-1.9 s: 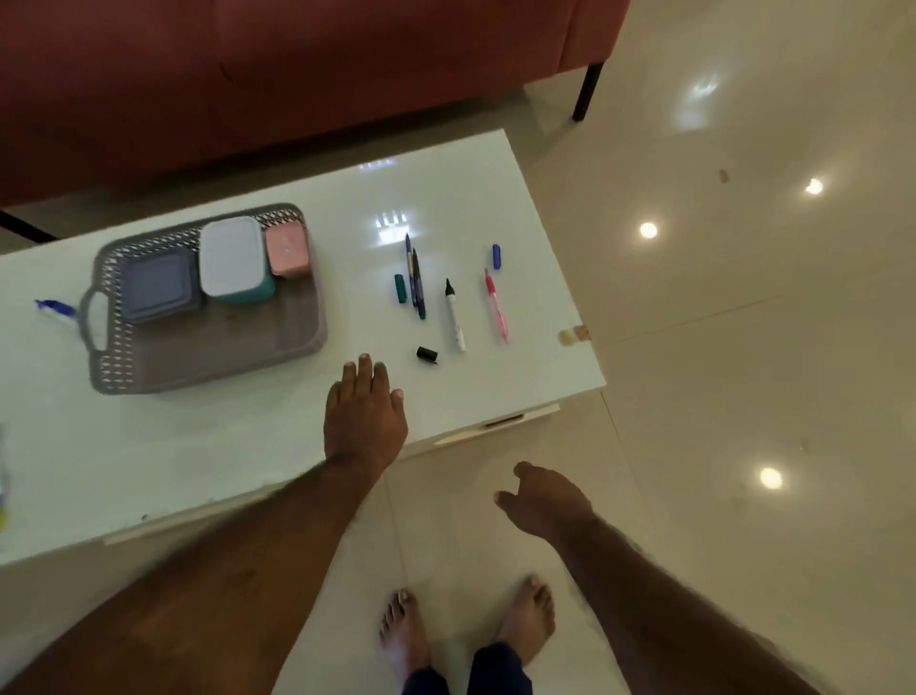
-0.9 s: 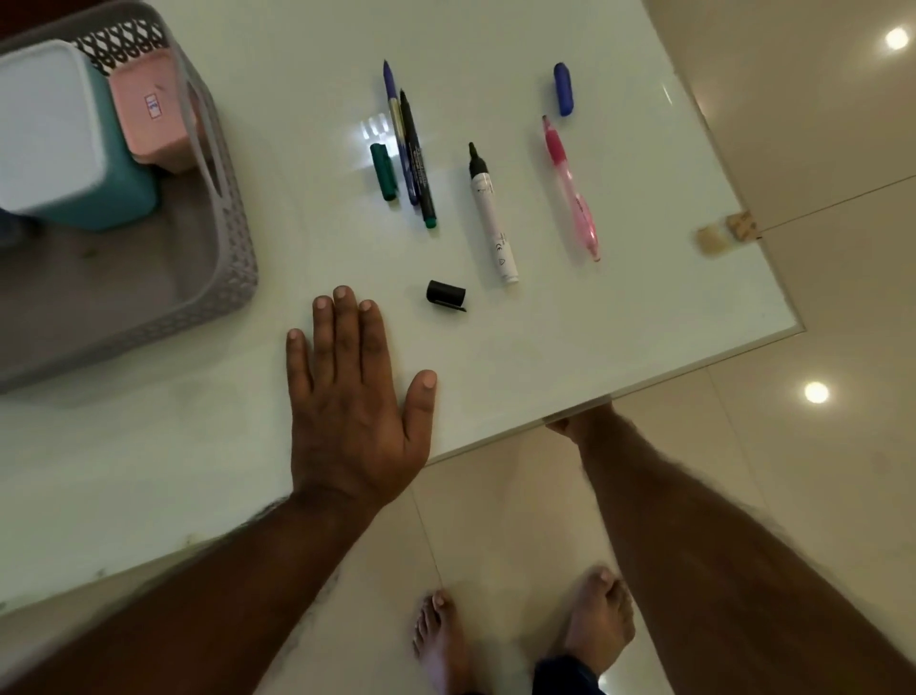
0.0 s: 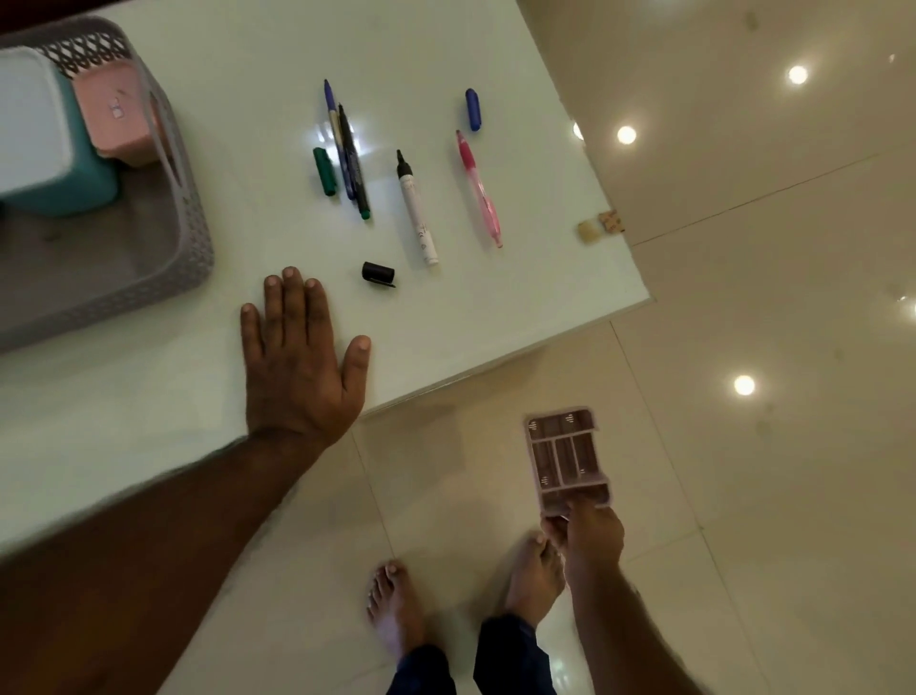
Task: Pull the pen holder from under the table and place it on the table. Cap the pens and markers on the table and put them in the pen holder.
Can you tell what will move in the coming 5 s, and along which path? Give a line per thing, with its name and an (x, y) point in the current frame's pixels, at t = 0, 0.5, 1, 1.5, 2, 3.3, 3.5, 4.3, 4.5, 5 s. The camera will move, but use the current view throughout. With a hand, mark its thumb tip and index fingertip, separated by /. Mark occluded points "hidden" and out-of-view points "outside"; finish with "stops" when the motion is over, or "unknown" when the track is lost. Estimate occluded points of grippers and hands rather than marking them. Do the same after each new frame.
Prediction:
pink compartment pen holder: (567, 461) (610, 435) (244, 351) (129, 366) (132, 375) stops
gray basket with containers: (79, 222) (79, 222) (79, 222) (79, 222) (79, 222) (53, 169) (33, 165) (1, 163) stops
left hand: (356, 337)/(306, 282) (346, 369)/(316, 322) (158, 463)/outside (148, 484)/outside (151, 482)/outside (144, 467)/outside (146, 471)/outside (167, 466)/(70, 464) (140, 453)/(7, 462) (131, 471)/(7, 450)
right hand: (564, 504)/(562, 506) (660, 470)/(623, 499) (302, 315)/(336, 371) (158, 322)/(206, 339) (59, 149)/(205, 155) (191, 143)/(200, 129) (176, 120)/(206, 138) (358, 129)/(373, 134) (329, 123)/(341, 129) (346, 105)/(349, 109)

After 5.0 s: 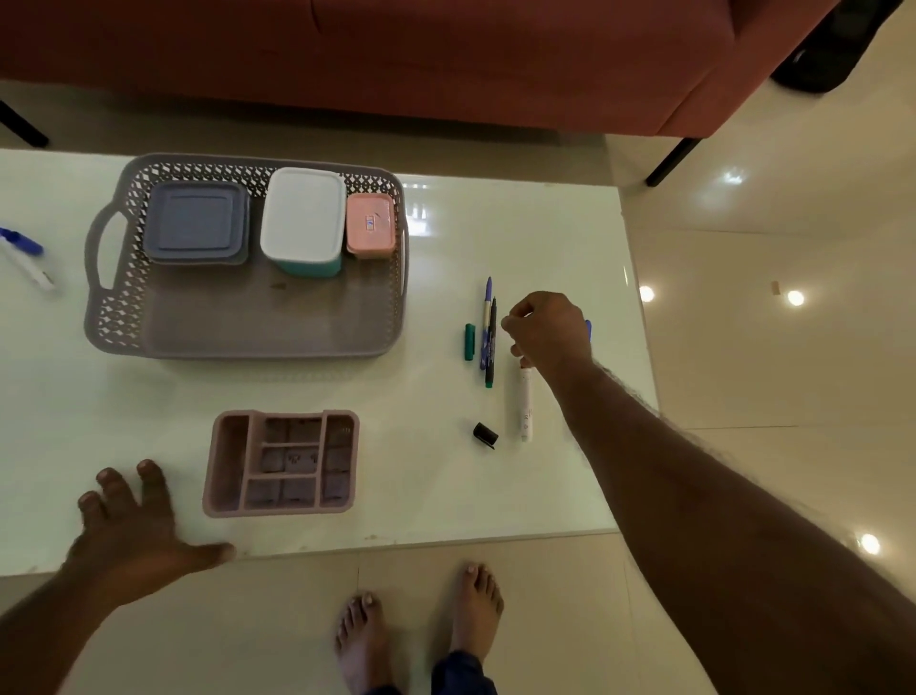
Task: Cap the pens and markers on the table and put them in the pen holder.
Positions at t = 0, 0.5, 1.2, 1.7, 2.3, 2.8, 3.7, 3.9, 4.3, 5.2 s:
blue and yellow pen: (485, 321) (485, 321) (485, 321) (485, 321) (480, 329) (486, 329) (521, 287) (530, 294) (517, 303) (441, 304)
blue pen cap: (588, 331) (588, 331) (588, 331) (586, 332) (582, 333) (586, 340) (596, 286) (579, 271) (556, 269) (461, 287)
left hand: (244, 534)/(141, 474) (480, 322)/(466, 291) (476, 348)/(470, 322) (490, 321)/(466, 311) (496, 286)/(474, 288) (485, 279)/(480, 285) (525, 285)/(525, 295) (537, 295)/(537, 301) (523, 305)/(526, 302) (454, 305)/(452, 295)
right hand: (512, 320)/(512, 322) (489, 349)/(502, 344) (510, 341)/(523, 337) (538, 278)/(542, 287) (579, 328)/(599, 336) (596, 338)/(593, 337) (602, 281)/(596, 270) (592, 268)/(583, 257) (566, 265)/(558, 257) (459, 301)/(452, 278)

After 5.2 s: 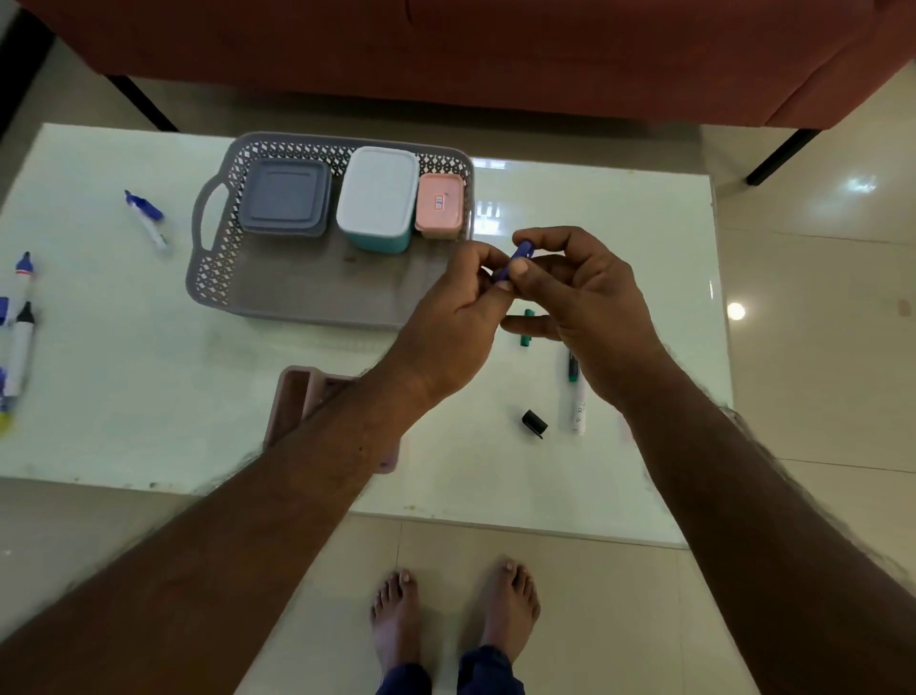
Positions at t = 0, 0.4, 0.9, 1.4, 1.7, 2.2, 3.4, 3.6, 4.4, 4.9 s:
blue and yellow pen: (498, 275) (351, 344) (331, 369) (304, 368) (308, 368) (330, 366) (314, 362) stops
blue pen cap: (520, 255) (368, 306) (343, 342) (301, 346) (305, 346) (337, 342) (297, 335) stops
black pen with green end: (572, 367) (572, 367) (572, 367) (572, 367) (572, 367) (572, 367) (572, 367) (572, 367) (572, 367) (571, 333)
left hand: (511, 274)/(511, 266) (330, 339)/(331, 322) (319, 442)/(271, 381) (324, 419)/(290, 379) (319, 419)/(267, 366) (321, 421)/(266, 366) (325, 420)/(263, 364) (320, 412)/(258, 357) (556, 350)/(543, 331) (528, 325)/(524, 311)
right hand: (517, 269)/(512, 246) (370, 313)/(368, 288) (348, 349)/(340, 329) (305, 351)/(286, 329) (307, 360)/(293, 316) (316, 354)/(319, 294) (292, 353)/(312, 286) (307, 342)/(333, 283) (586, 334)/(597, 330) (579, 315)/(589, 306)

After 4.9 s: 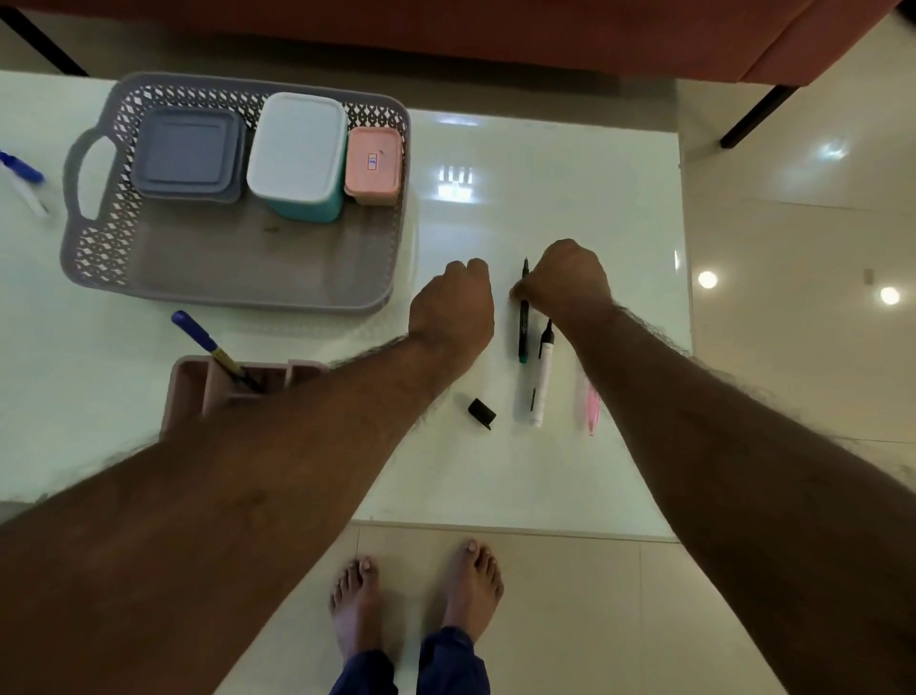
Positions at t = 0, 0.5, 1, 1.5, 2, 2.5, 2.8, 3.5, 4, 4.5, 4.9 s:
black pen with green end: (524, 311) (592, 272) (512, 293) (340, 323) (291, 334) (250, 349) (229, 334) (234, 368) (243, 377) stops
green pen cap: (477, 301) (480, 299) (413, 287) (267, 280) (236, 308) (178, 284) (178, 288) (220, 332) (223, 342) stops
black marker cap: (482, 413) (482, 413) (482, 413) (482, 413) (482, 413) (482, 413) (482, 413) (482, 413) (482, 413) (482, 413) (476, 393)
left hand: (477, 303)/(472, 288) (482, 303)/(466, 297) (423, 299)/(423, 272) (258, 264)/(256, 244) (246, 303)/(239, 271) (186, 281)/(179, 241) (91, 261)/(105, 242) (184, 332)/(171, 286) (183, 316)/(161, 270) (405, 360)/(405, 305) (477, 419)/(499, 387)
right hand: (533, 291)/(544, 281) (580, 248)/(572, 249) (505, 297)/(494, 290) (342, 330)/(339, 321) (280, 328)/(295, 304) (230, 315)/(232, 320) (206, 323)/(201, 306) (238, 358)/(239, 319) (228, 340)/(252, 288) (530, 350)/(541, 342) (542, 373)/(554, 370)

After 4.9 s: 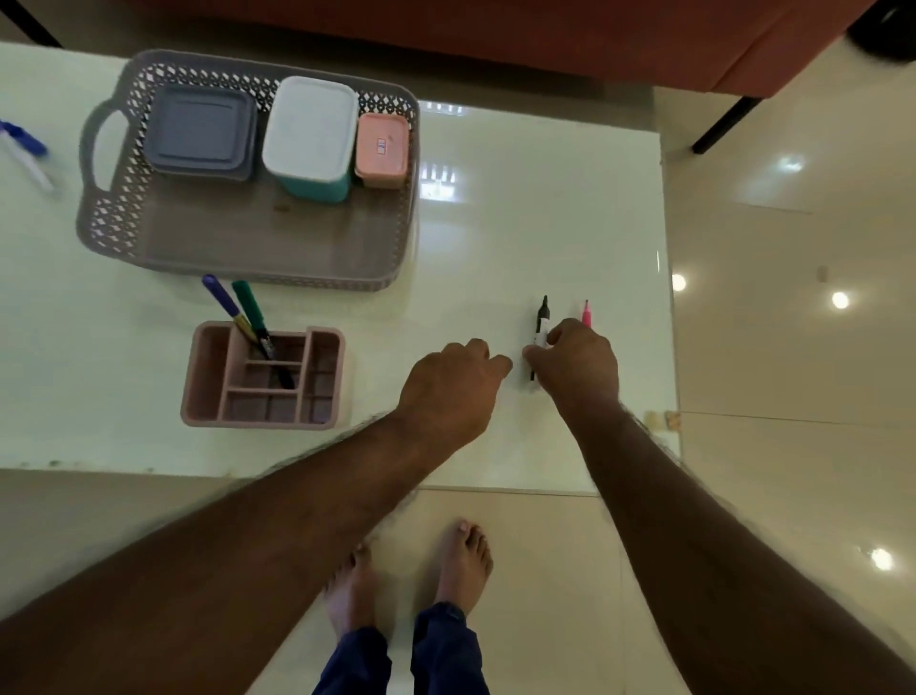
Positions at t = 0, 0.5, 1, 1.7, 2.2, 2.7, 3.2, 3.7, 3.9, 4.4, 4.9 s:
blue and yellow pen: (239, 320) (239, 320) (239, 320) (239, 320) hidden hidden hidden hidden hidden (250, 313) (260, 317)
blue pen cap: (219, 294) (219, 294) (219, 294) (219, 294) hidden hidden hidden hidden hidden (236, 298) (248, 290)
white marker with black tip: (540, 340) (540, 349) (457, 349) (386, 358) (237, 314) (174, 318) (178, 325) (197, 343) (192, 339) (199, 335) (199, 335)
black marker cap: (479, 361) (475, 331) (384, 320) (342, 340) (214, 246) (170, 288) (164, 296) (168, 315) (173, 313) (179, 317) (179, 317)
left hand: (482, 385)/(502, 358) (479, 336)/(476, 324) (387, 328)/(399, 302) (330, 341)/(347, 309) (174, 288)/(165, 238) (158, 333)/(149, 299) (166, 338)/(178, 302) (177, 327)/(180, 302) (180, 324)/(165, 294) (193, 339)/(155, 298) (133, 338)/(94, 307)
right hand: (540, 346)/(550, 344) (546, 362)/(536, 358) (462, 356)/(464, 371) (371, 356)/(380, 370) (216, 304)/(220, 288) (146, 313)/(154, 287) (161, 319)/(164, 296) (176, 317)/(161, 272) (179, 314)/(157, 262) (195, 313)/(184, 269) (282, 312)/(286, 293)

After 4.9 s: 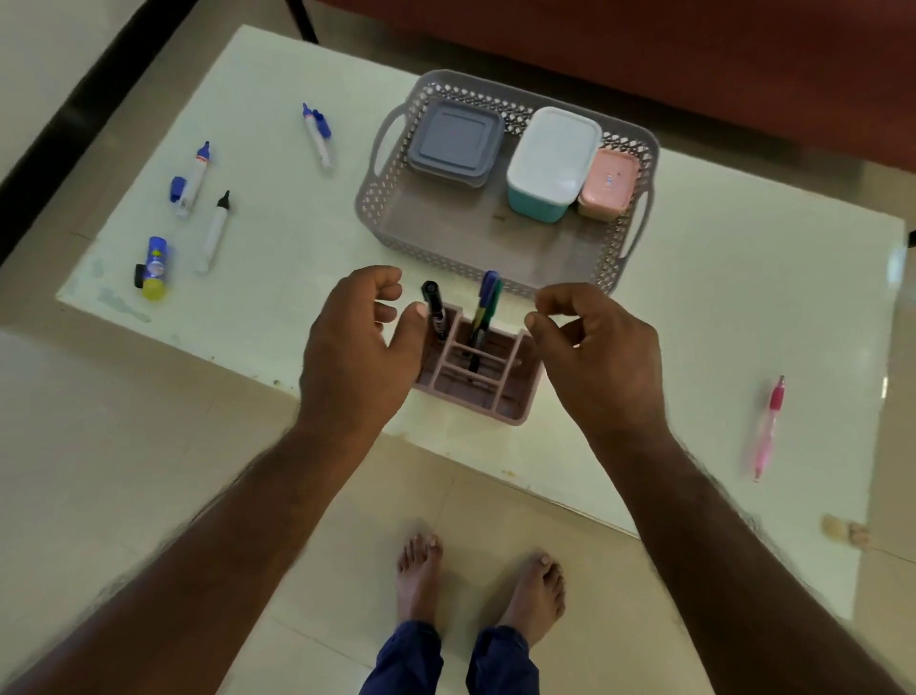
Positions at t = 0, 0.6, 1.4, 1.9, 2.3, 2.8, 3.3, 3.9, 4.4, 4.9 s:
pink compartment pen holder: (477, 365) (477, 365) (477, 365) (477, 365) (477, 365) (477, 365) (477, 365) (477, 365) (438, 351) (295, 288)
blue and yellow pen: (479, 312) (479, 312) (479, 312) (479, 312) (479, 312) (479, 312) (479, 312) (479, 312) (442, 296) (305, 238)
blue pen cap: (488, 287) (488, 287) (488, 287) (488, 287) (488, 287) (488, 287) (488, 287) (488, 287) (446, 270) (299, 209)
black pen with green end: (481, 337) (481, 337) (481, 337) (481, 337) (477, 341) (483, 329) (484, 323) (480, 322) (445, 317) (299, 253)
green pen cap: (494, 297) (494, 297) (494, 297) (494, 297) (492, 292) (489, 286) (487, 293) (484, 294) (455, 288) (298, 221)
white marker with black tip: (438, 315) (438, 315) (438, 315) (438, 315) (438, 315) (438, 315) (438, 315) (438, 315) (416, 305) (267, 243)
black marker cap: (432, 297) (432, 297) (432, 297) hidden hidden hidden hidden hidden (418, 286) (253, 223)
pink pen: (769, 427) (769, 427) (704, 330) (552, 294) (527, 310) (513, 315) (513, 317) (513, 320) (485, 314) (341, 253)
left hand: (420, 305)/(396, 273) (729, 463)/(719, 411) (641, 422)/(631, 369) (500, 301)/(513, 242) (495, 302)/(500, 285) (495, 299)/(499, 282) (495, 308)/(506, 271) (446, 256)/(423, 225) (383, 349)/(391, 352) (246, 292)/(258, 304)
right hand: (536, 315)/(538, 299) (775, 425)/(799, 416) (725, 353)/(730, 334) (550, 294)/(573, 249) (525, 311)/(532, 264) (515, 315)/(519, 270) (507, 327)/(515, 273) (566, 313)/(600, 295) (489, 379)/(506, 359) (346, 307)/(372, 293)

